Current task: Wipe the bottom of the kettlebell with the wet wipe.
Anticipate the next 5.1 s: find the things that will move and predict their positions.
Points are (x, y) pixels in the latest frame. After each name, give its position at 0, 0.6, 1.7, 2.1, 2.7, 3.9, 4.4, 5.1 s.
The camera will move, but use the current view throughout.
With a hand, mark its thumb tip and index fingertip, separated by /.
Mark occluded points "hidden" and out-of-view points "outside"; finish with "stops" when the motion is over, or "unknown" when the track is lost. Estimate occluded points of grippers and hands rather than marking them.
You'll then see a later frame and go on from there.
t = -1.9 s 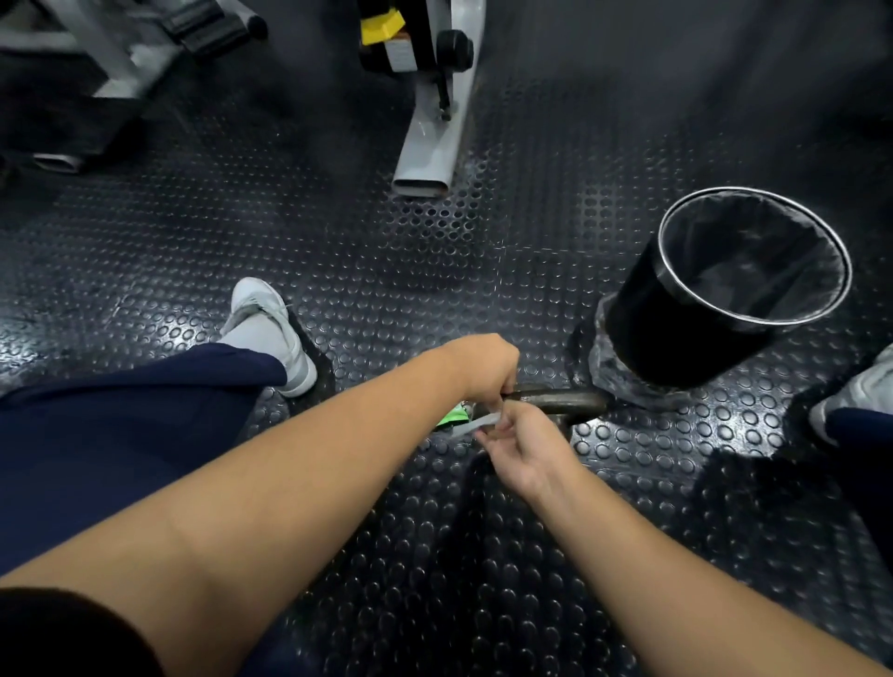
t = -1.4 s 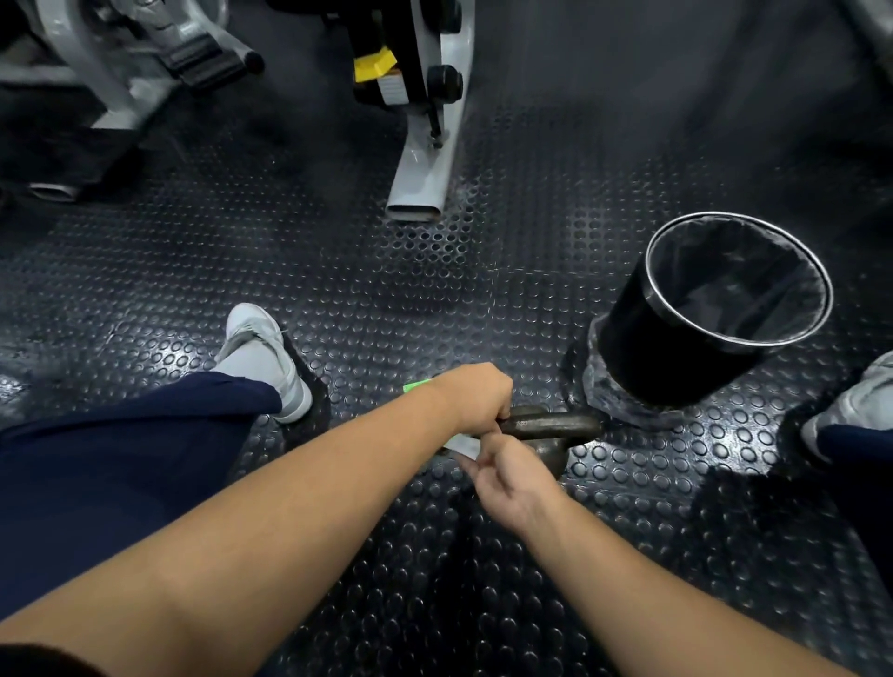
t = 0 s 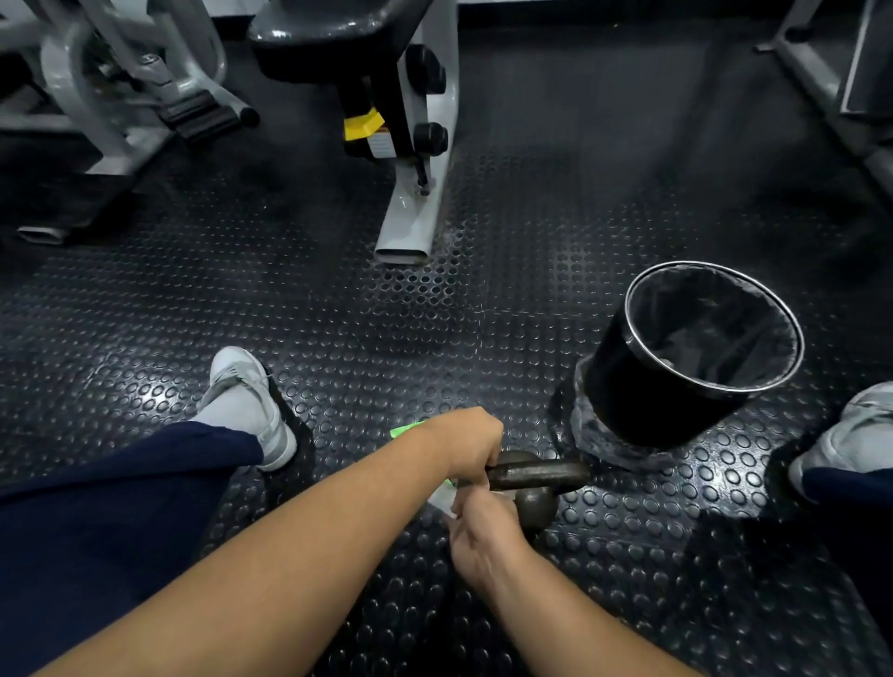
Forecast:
right hand: (443, 514)/(443, 480) (451, 519)/(447, 494) (452, 527)/(446, 497) (467, 522)/(458, 492) (454, 522)/(450, 479) (461, 513)/(462, 481) (462, 518)/(459, 488) (448, 507)/(450, 494)

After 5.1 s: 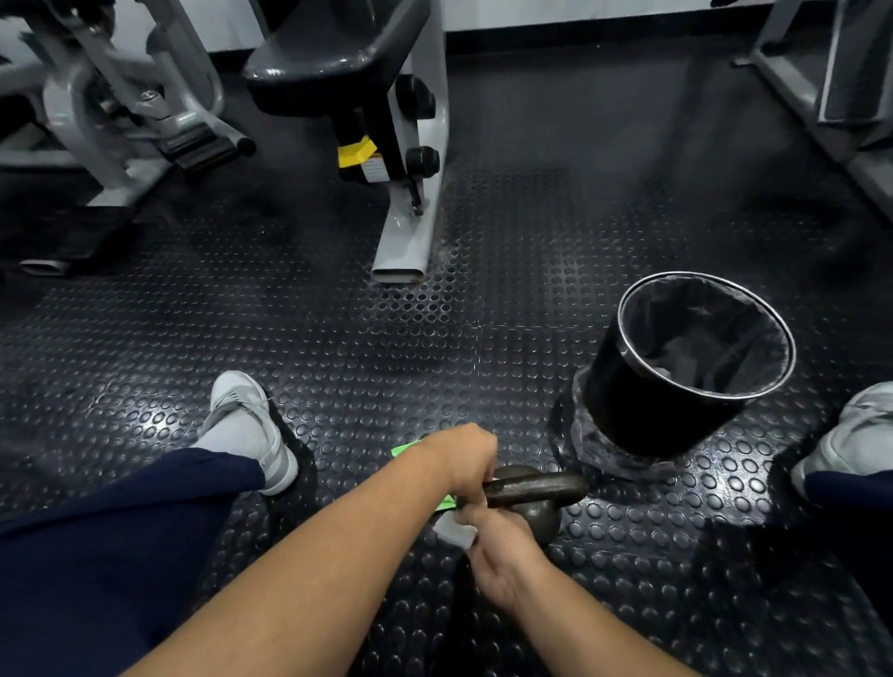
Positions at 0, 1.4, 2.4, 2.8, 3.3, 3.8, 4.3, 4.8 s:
white wet wipe: (455, 530) (488, 520) (484, 530) (483, 534) (486, 529) (488, 519) (491, 532) (489, 522)
right hand: (451, 526)/(453, 513) (469, 546)/(472, 521) (468, 550)/(461, 535) (484, 544)/(470, 518) (470, 542)/(460, 528) (481, 539)/(469, 522) (490, 534)/(482, 515) (480, 546)/(468, 529)

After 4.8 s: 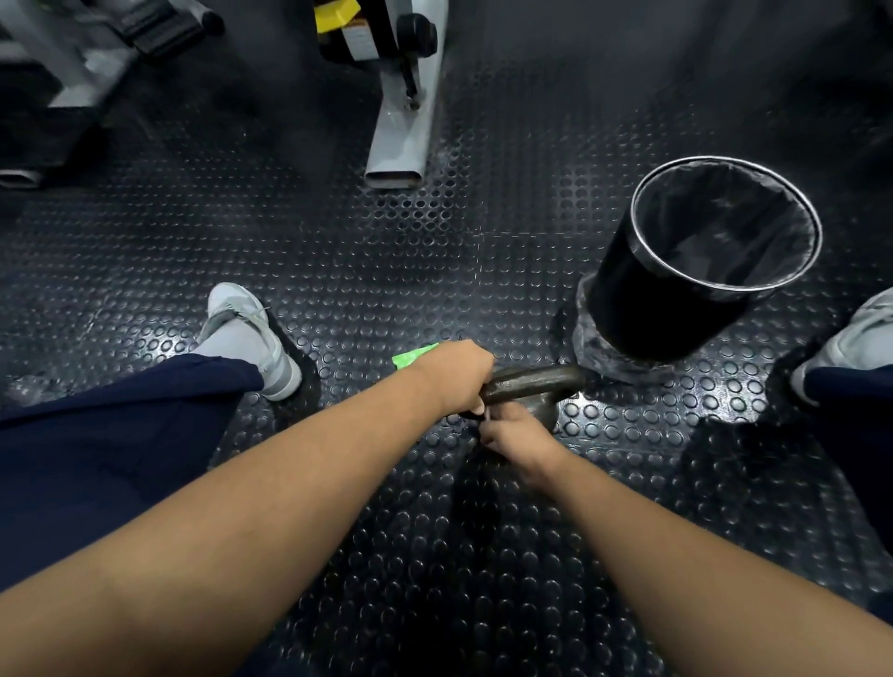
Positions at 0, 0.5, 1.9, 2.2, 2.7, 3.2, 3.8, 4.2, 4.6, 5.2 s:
white wet wipe: (487, 416) (508, 410) (484, 418) (488, 414) (490, 420) (499, 413) (508, 407) (485, 429) stops
right hand: (478, 437)/(467, 422) (491, 449)/(477, 415) (475, 441)/(466, 422) (467, 434)/(467, 422) (486, 432)/(483, 416) (478, 434)/(470, 423) (482, 443)/(477, 422) (476, 457)/(465, 424) (474, 447)/(464, 422) (470, 446)/(466, 417)

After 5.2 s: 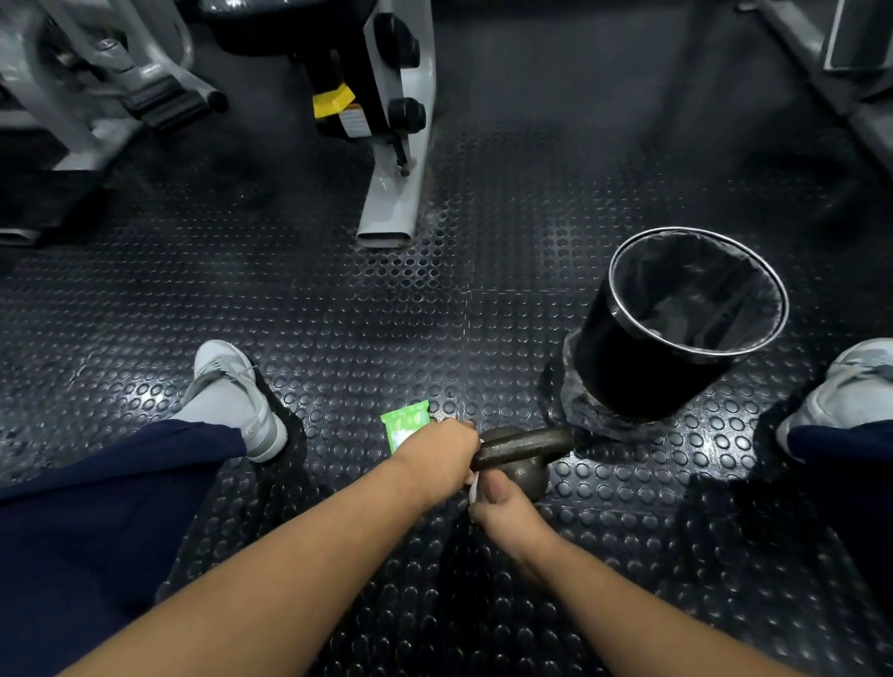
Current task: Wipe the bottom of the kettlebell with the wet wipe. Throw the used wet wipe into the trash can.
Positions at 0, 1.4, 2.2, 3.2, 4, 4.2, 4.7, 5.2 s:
white wet wipe: (474, 490) (473, 483) (471, 488) (474, 488) (558, 407) (595, 395) (729, 306) (759, 257)
left hand: (458, 462)/(462, 454) (459, 463)/(464, 452) (463, 465)/(464, 446) (455, 463)/(462, 453) (551, 419)/(546, 415) (579, 393)/(583, 388) (721, 298)/(736, 278) (739, 245)/(721, 220)
right hand: (460, 516)/(456, 483) (469, 508)/(453, 487) (455, 510)/(449, 495) (467, 499)/(462, 474) (558, 406)/(557, 388) (600, 383)/(584, 343) (734, 318)/(722, 276) (759, 253)/(770, 243)

